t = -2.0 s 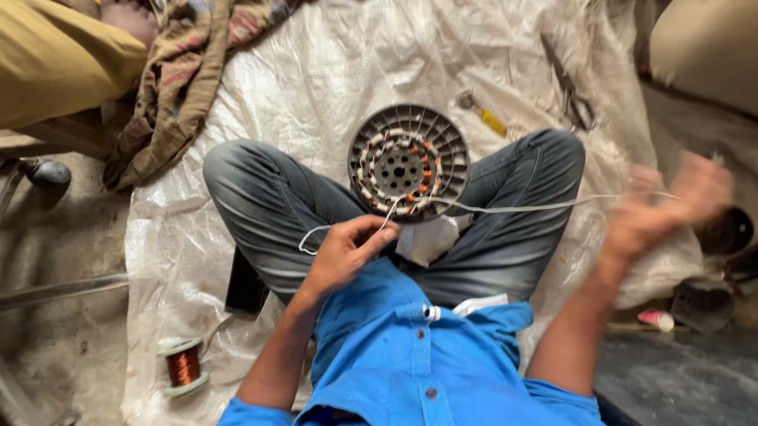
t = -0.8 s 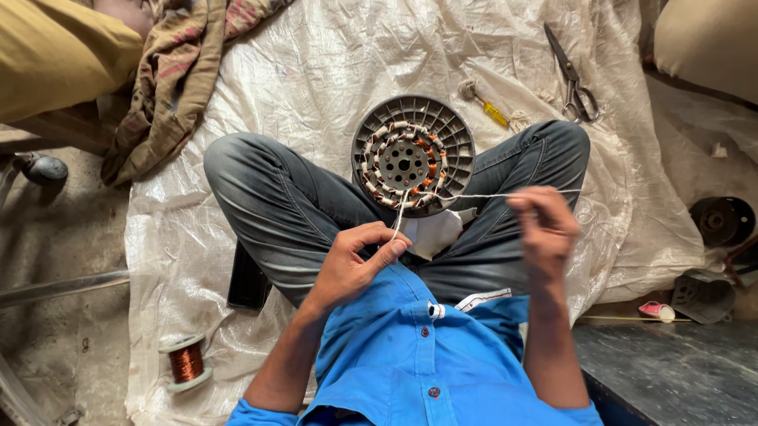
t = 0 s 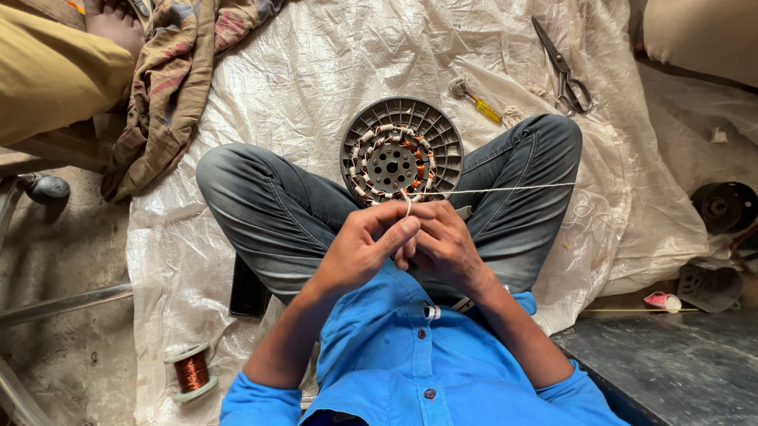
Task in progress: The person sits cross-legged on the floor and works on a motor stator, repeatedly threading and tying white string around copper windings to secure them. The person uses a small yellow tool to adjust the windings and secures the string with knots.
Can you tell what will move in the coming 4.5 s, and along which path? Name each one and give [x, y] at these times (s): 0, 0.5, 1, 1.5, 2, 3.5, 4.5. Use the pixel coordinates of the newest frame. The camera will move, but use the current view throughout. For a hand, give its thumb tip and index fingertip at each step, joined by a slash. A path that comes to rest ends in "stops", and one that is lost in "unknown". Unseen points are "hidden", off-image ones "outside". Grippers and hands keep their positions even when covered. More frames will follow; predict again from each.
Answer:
motor stator with copper windings: [392, 167] [392, 167] [397, 166] [397, 167] [396, 166] [396, 167] [408, 173]
white string: [438, 193] [444, 197] [436, 191] [401, 186] [397, 177] [455, 195] [389, 230]
left hand: [412, 224]/[430, 216] [435, 166]/[434, 158] [388, 209]/[386, 190] [397, 214]/[390, 192] [398, 213]/[391, 190] [403, 219]/[396, 194] [397, 224]/[397, 200]
right hand: [405, 243]/[407, 233] [414, 225]/[420, 209] [419, 219]/[423, 213] [413, 172]/[418, 168] [404, 163]/[409, 158] [462, 205]/[482, 166] [385, 263]/[381, 250]

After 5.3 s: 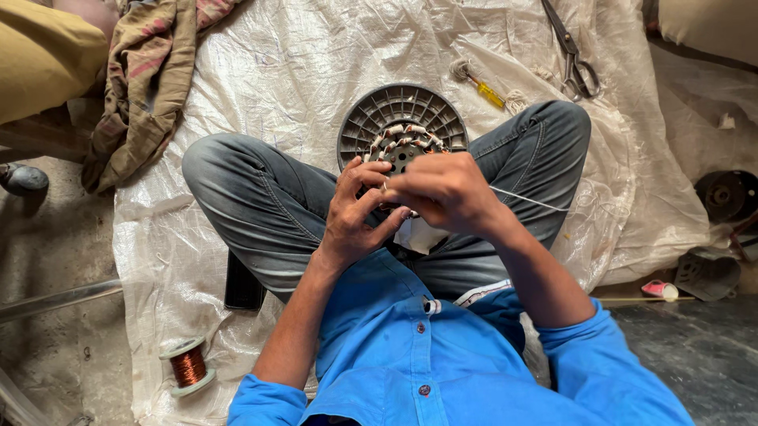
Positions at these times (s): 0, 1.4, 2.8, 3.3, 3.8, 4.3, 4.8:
white string: [391, 189] [462, 223] [332, 225] [308, 207] [334, 228] [353, 219] [334, 240]
left hand: [407, 213]/[396, 198] [403, 260]/[390, 258] [116, 245]/[149, 234] [414, 283]/[411, 247] [144, 235]/[110, 224] [380, 265]/[383, 266] [416, 358]/[426, 330]
right hand: [396, 197]/[394, 187] [560, 179]/[562, 176] [502, 212]/[504, 200] [420, 269]/[420, 257] [487, 204]/[492, 191] [454, 246]/[454, 231] [483, 185]/[489, 179]

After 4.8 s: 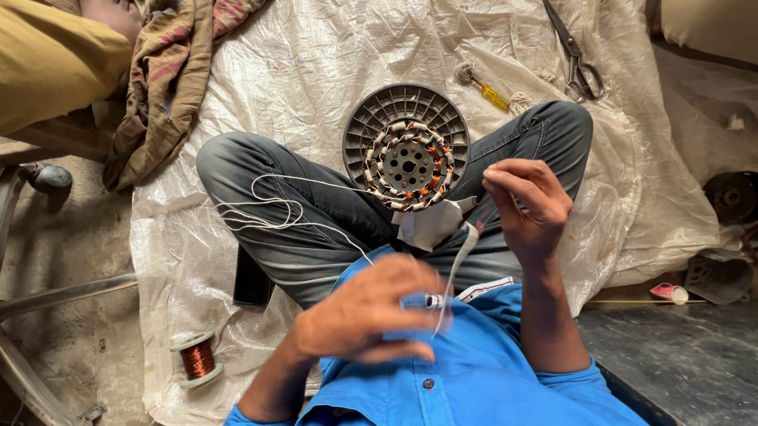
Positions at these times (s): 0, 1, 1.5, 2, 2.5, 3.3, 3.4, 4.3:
white string: [338, 231] [300, 222] [298, 222] [293, 220] [293, 220] [292, 219] [292, 218] [398, 222]
left hand: [417, 345]/[426, 318] [399, 247]/[406, 232] [401, 223]/[402, 222] [392, 203]/[381, 194] [389, 205]/[384, 195] [390, 207]/[385, 197] [393, 209]/[386, 194] [429, 292]/[435, 282]
right hand: [484, 179]/[490, 173] [407, 250]/[404, 221] [427, 231]/[433, 223] [448, 181]/[452, 176] [435, 172]/[439, 174] [417, 163]/[418, 161] [413, 163]/[414, 158] [402, 276]/[401, 253]

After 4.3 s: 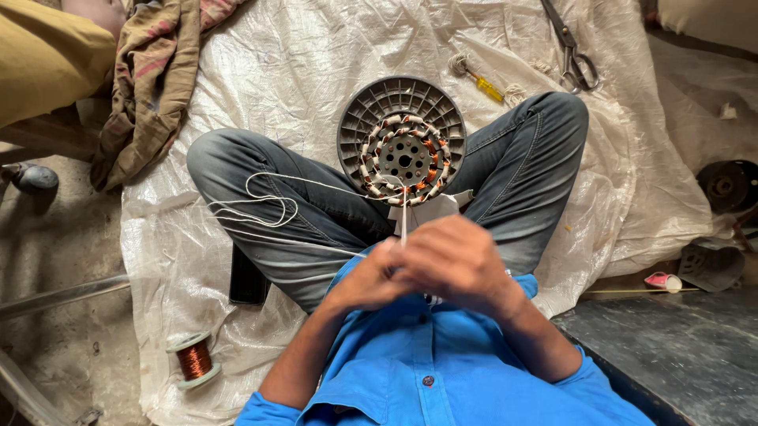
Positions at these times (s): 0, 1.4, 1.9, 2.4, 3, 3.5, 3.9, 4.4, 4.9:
white string: [397, 219] [414, 195] [381, 208] [397, 197] [439, 195] [490, 193] [399, 210] [405, 202] [401, 199]
left hand: [428, 289]/[433, 279] [382, 225]/[390, 232] [384, 222]/[387, 220] [389, 225]/[389, 223] [388, 227]/[389, 232] [372, 224]/[379, 222] [373, 211]/[389, 207] [383, 169]/[371, 137] [398, 212]/[397, 185]
right hand: [402, 274]/[400, 251] [656, 178]/[626, 175] [498, 241]/[481, 236] [556, 169]/[568, 149] [603, 171]/[640, 147] [660, 197]/[640, 187] [423, 214]/[421, 198] [412, 211]/[414, 204] [406, 213]/[404, 206]

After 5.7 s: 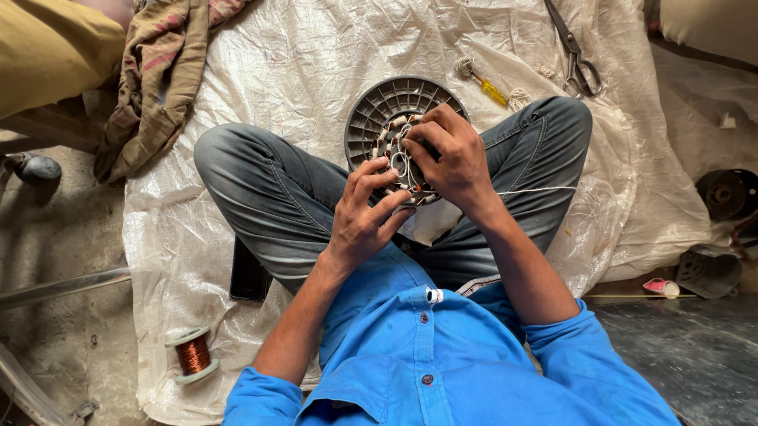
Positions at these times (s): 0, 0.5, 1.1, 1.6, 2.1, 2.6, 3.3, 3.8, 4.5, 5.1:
white string: [404, 169] [408, 167] [466, 299] [445, 279] [414, 235] [424, 232] [444, 233] [445, 260] [452, 286] [438, 241]
left hand: [410, 212]/[407, 195] [410, 209]/[411, 190] [408, 208]/[413, 186] [410, 210]/[411, 184] [411, 209]/[412, 185] [411, 210]/[417, 188] [413, 211]/[413, 191] [412, 211]/[413, 189] [414, 210]/[409, 183] [423, 195]/[416, 189]
right hand: [404, 146]/[412, 140] [442, 185]/[462, 157] [532, 386]/[526, 364] [414, 226]/[421, 213] [408, 258]/[412, 245] [410, 240]/[408, 232] [441, 230]/[425, 234] [447, 222]/[425, 238] [439, 222]/[423, 236] [423, 234]/[418, 240]

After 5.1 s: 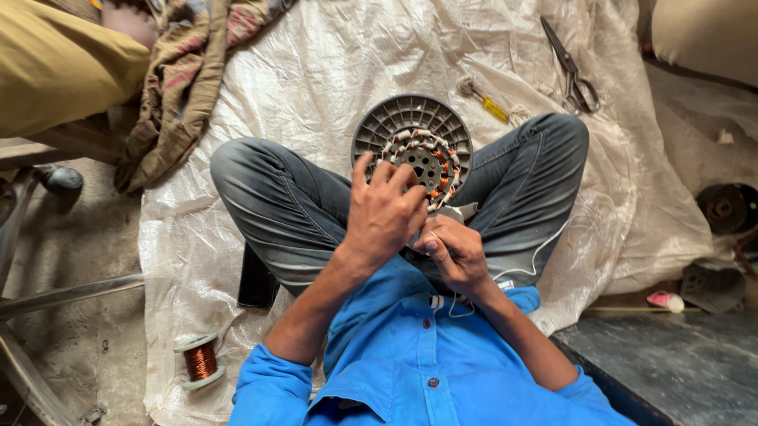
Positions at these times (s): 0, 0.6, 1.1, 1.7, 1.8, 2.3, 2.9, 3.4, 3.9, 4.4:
white string: [441, 246] [426, 228] [425, 230] [422, 230] [422, 226] [425, 230] [430, 232] [424, 230] [424, 231] [419, 224]
left hand: [425, 201]/[419, 196] [415, 204]/[419, 190] [419, 211]/[419, 199] [413, 226]/[419, 201] [414, 227]/[419, 201] [416, 227]/[418, 202] [416, 225]/[421, 203] [413, 226]/[417, 205] [415, 224]/[415, 202] [411, 219]/[411, 201]
right hand: [425, 239]/[421, 245] [427, 240]/[420, 248] [424, 247]/[418, 254] [418, 253]/[415, 260] [418, 253]/[415, 261] [422, 255]/[415, 261] [424, 256]/[419, 261] [419, 260]/[416, 266] [417, 256]/[415, 261] [403, 275]/[413, 272]

